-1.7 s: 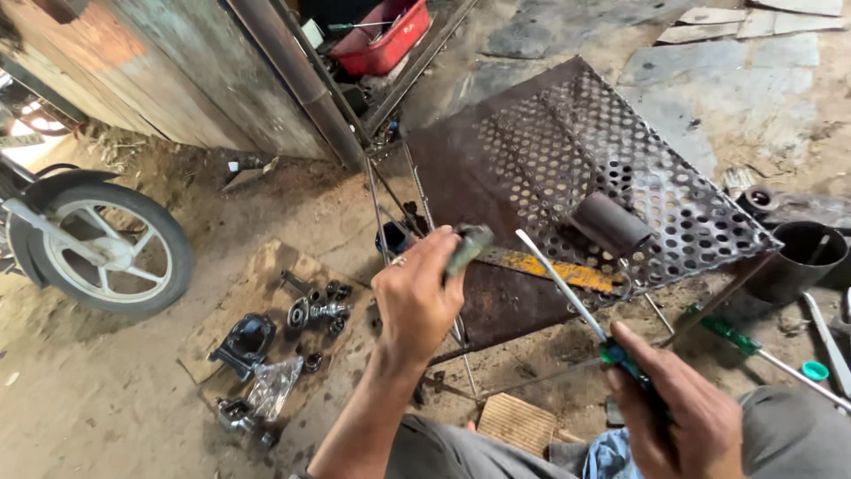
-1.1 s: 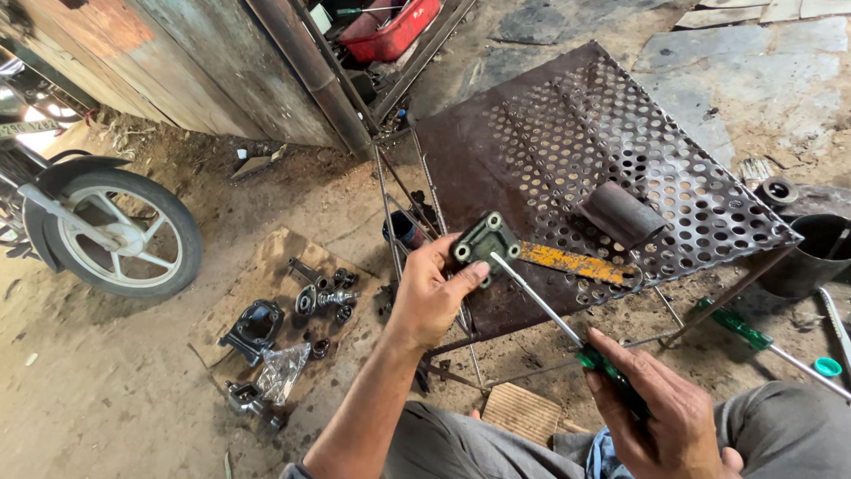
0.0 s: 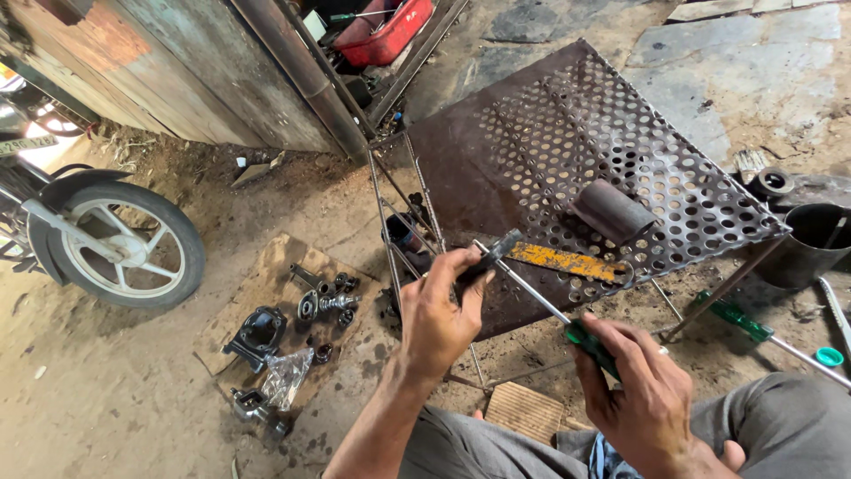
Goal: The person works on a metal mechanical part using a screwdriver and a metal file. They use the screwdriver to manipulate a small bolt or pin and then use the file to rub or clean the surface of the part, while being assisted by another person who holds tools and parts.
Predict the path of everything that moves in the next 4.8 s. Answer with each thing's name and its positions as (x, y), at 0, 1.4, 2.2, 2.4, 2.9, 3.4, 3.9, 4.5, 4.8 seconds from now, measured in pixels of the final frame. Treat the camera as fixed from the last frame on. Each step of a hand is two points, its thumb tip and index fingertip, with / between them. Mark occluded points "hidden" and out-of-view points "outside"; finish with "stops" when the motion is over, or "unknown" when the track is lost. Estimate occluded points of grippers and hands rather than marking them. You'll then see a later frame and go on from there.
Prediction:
square metal cover with four bolt holes: (489, 258) (503, 263) (499, 269) (474, 242) (439, 232) (432, 233) (463, 242) (470, 241) (478, 244)
green-handled flat screwdriver: (561, 321) (552, 322) (544, 338) (542, 351) (622, 332) (625, 344) (583, 374) (561, 356) (563, 354)
left hand: (486, 272)/(474, 251) (488, 282)/(486, 262) (480, 280)/(476, 260) (457, 256)/(449, 238) (437, 245)/(420, 224) (420, 234)/(425, 229) (460, 238)/(455, 235) (469, 244)/(458, 237) (482, 254)/(466, 246)
right hand: (580, 350)/(592, 316) (570, 357)/(576, 327) (583, 356)/(548, 363) (582, 372)/(552, 389) (616, 365)/(613, 337) (650, 383)/(656, 355) (603, 403)/(610, 377) (583, 389)/(586, 362) (585, 389)/(586, 357)

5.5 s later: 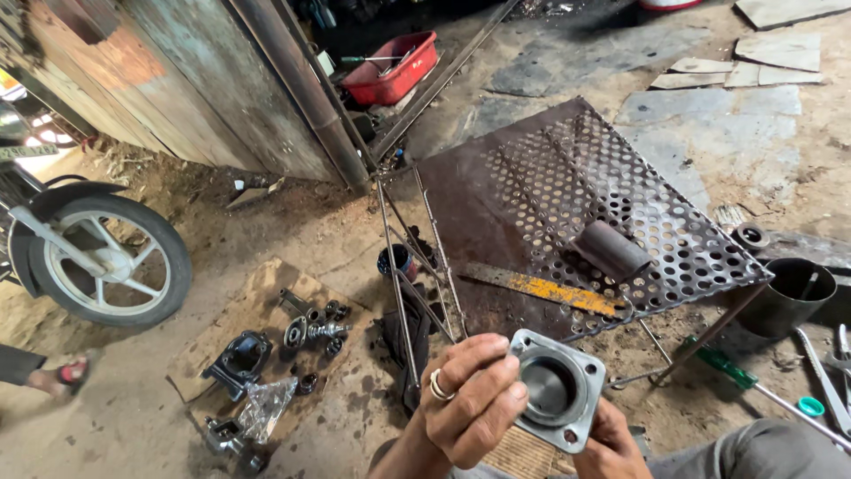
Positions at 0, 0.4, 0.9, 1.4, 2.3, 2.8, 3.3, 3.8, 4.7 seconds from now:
square metal cover with four bolt holes: (553, 390) (538, 386) (519, 366) (431, 277) (462, 284) (478, 309) (476, 307) (476, 308) (483, 312)
green-handled flat screwdriver: hidden hidden hidden (580, 379) (562, 362) (555, 356) (543, 357) stops
left hand: (539, 381)/(511, 383) (505, 369)/(492, 376) (496, 374)/(479, 360) (432, 287)/(422, 279) (463, 305)/(446, 293) (477, 318)/(459, 303) (474, 316)/(453, 304) (467, 316)/(455, 301) (469, 320)/(457, 310)
right hand: (566, 428)/(557, 384) (572, 408)/(565, 366) (562, 404)/(552, 377) (608, 417)/(600, 380) (587, 397)/(582, 359) (584, 397)/(581, 357) (584, 376)/(562, 373) (569, 394)/(576, 367) (567, 389)/(549, 380)

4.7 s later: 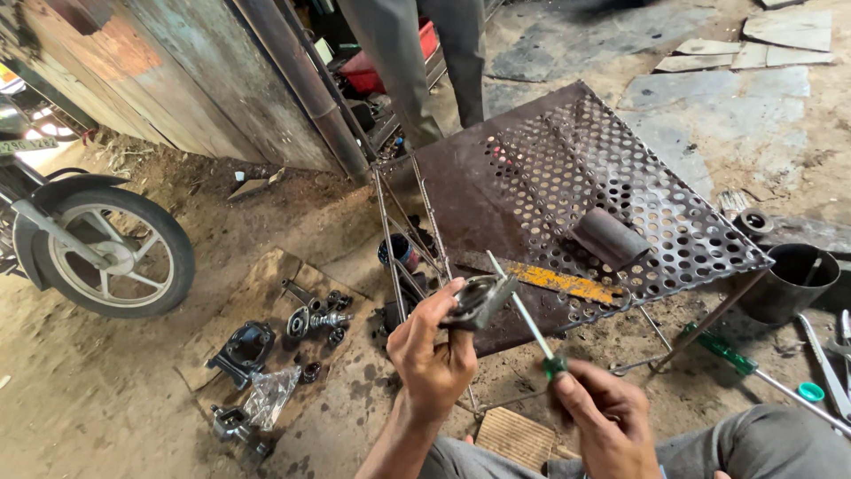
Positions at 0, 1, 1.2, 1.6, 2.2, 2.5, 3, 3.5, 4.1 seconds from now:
square metal cover with four bolt holes: (479, 302) (432, 272) (434, 272) (433, 290) (467, 303) (505, 340) (489, 320) (385, 346) (269, 461)
green-handled flat screwdriver: (543, 347) (558, 244) (556, 250) (546, 245) stops
flat yellow metal file blade: (548, 279) (548, 279) (548, 279) (548, 279) (548, 279) (548, 279) (548, 279) (548, 279) (557, 298)
left hand: (465, 310)/(453, 300) (424, 278)/(420, 270) (425, 279)/(421, 273) (425, 301)/(413, 284) (449, 306)/(458, 297) (499, 353)/(489, 319) (481, 344)/(477, 339) (368, 364)/(364, 361) outside/(255, 476)
right hand: (563, 379)/(546, 369) (585, 264)/(580, 241) (581, 266)/(578, 246) (578, 443)/(562, 416) (601, 390)/(593, 364) (552, 339)/(539, 315) (536, 338)/(527, 316) (591, 288)/(577, 264) (635, 328)/(625, 296)

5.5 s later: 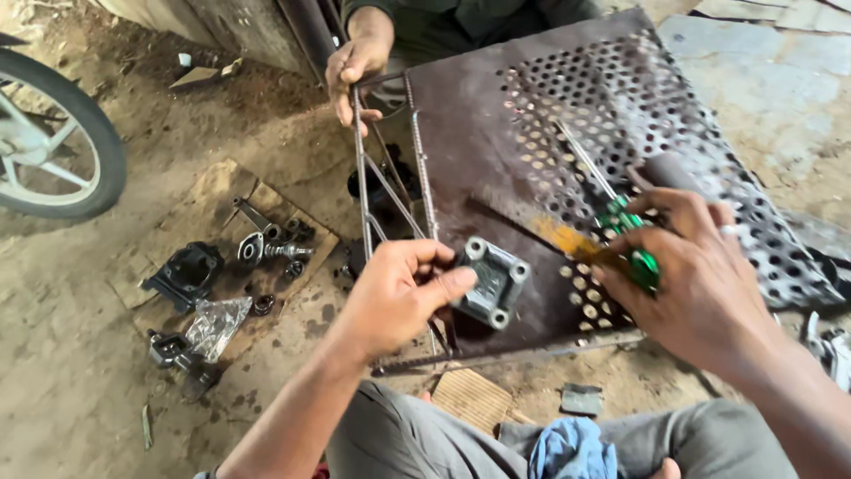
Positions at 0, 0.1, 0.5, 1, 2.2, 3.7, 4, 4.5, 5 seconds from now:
square metal cover with four bolt holes: (487, 282) (486, 277) (499, 275) (510, 299) (510, 299) (515, 311) (516, 312) stops
flat yellow metal file blade: (565, 238) (575, 241) (720, 251) (745, 477) outside outside (758, 456) (728, 478) outside
blue cloth rag: (573, 450) (573, 450) (573, 450) (610, 478) outside outside stops
left hand: (470, 278)/(470, 281) (468, 273)/(472, 270) (473, 282)/(462, 247) outside outside/(546, 463) (535, 397)/(520, 262) (535, 394)/(522, 263) (539, 394)/(523, 267) (542, 391)/(526, 266)
right hand: (607, 279)/(613, 251) (610, 269)/(622, 248) (750, 261)/(763, 255) outside/(818, 477) outside (636, 360)/(662, 320) (629, 357)/(652, 317) (613, 358)/(644, 320) (609, 367)/(631, 346)

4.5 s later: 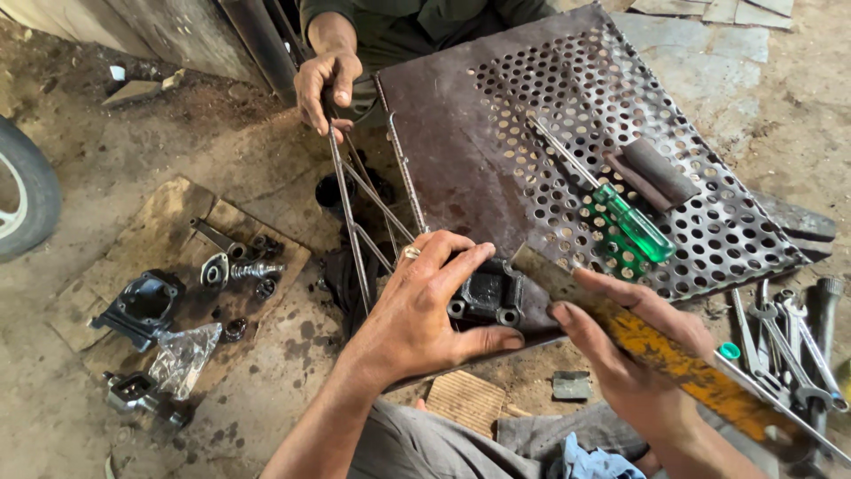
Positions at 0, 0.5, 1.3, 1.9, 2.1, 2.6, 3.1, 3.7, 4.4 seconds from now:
flat yellow metal file blade: (658, 351) (657, 359) (652, 344) (675, 315) (673, 315) (683, 337) (636, 373) (643, 370) (667, 348)
right hand: (566, 313)/(584, 278) (564, 322)/(578, 300) (564, 309)/(564, 288) (586, 298)/(589, 273) (579, 303)/(580, 277) (577, 305)/(589, 272) (551, 324)/(569, 291) (556, 313)/(573, 291) (572, 301)/(586, 280)

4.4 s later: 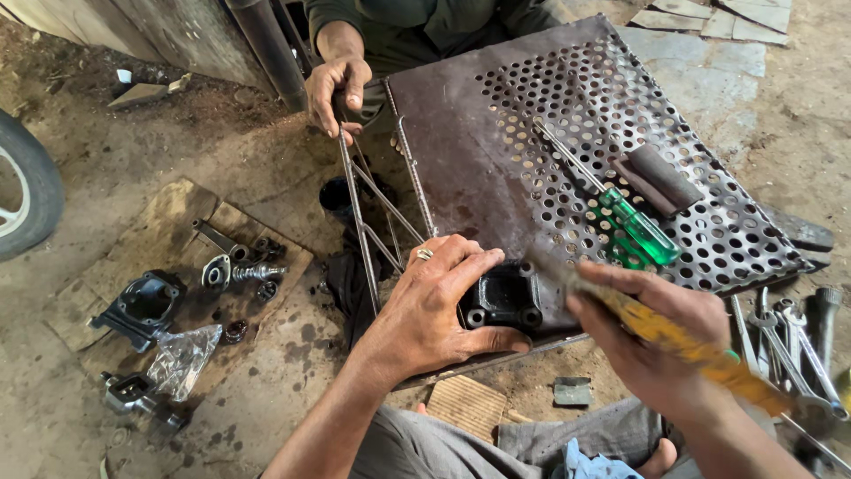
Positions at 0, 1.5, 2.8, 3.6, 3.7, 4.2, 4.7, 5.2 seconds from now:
flat yellow metal file blade: (672, 339) (708, 302) (696, 352) (687, 347) (692, 348) (697, 370) (669, 371) (690, 361)
left hand: (522, 357)/(496, 257) (516, 344)/(512, 254) (508, 338)/(510, 250) (509, 341)/(509, 253) (510, 340)/(510, 251) (508, 340)/(509, 253) (511, 344)/(510, 256) (512, 345)/(510, 256)
right hand: (579, 296)/(593, 275) (618, 300)/(615, 271) (600, 313)/(605, 281) (591, 313)/(604, 278) (594, 314)/(606, 279) (606, 321)/(626, 289) (592, 310)/(609, 286) (615, 310)/(628, 289)

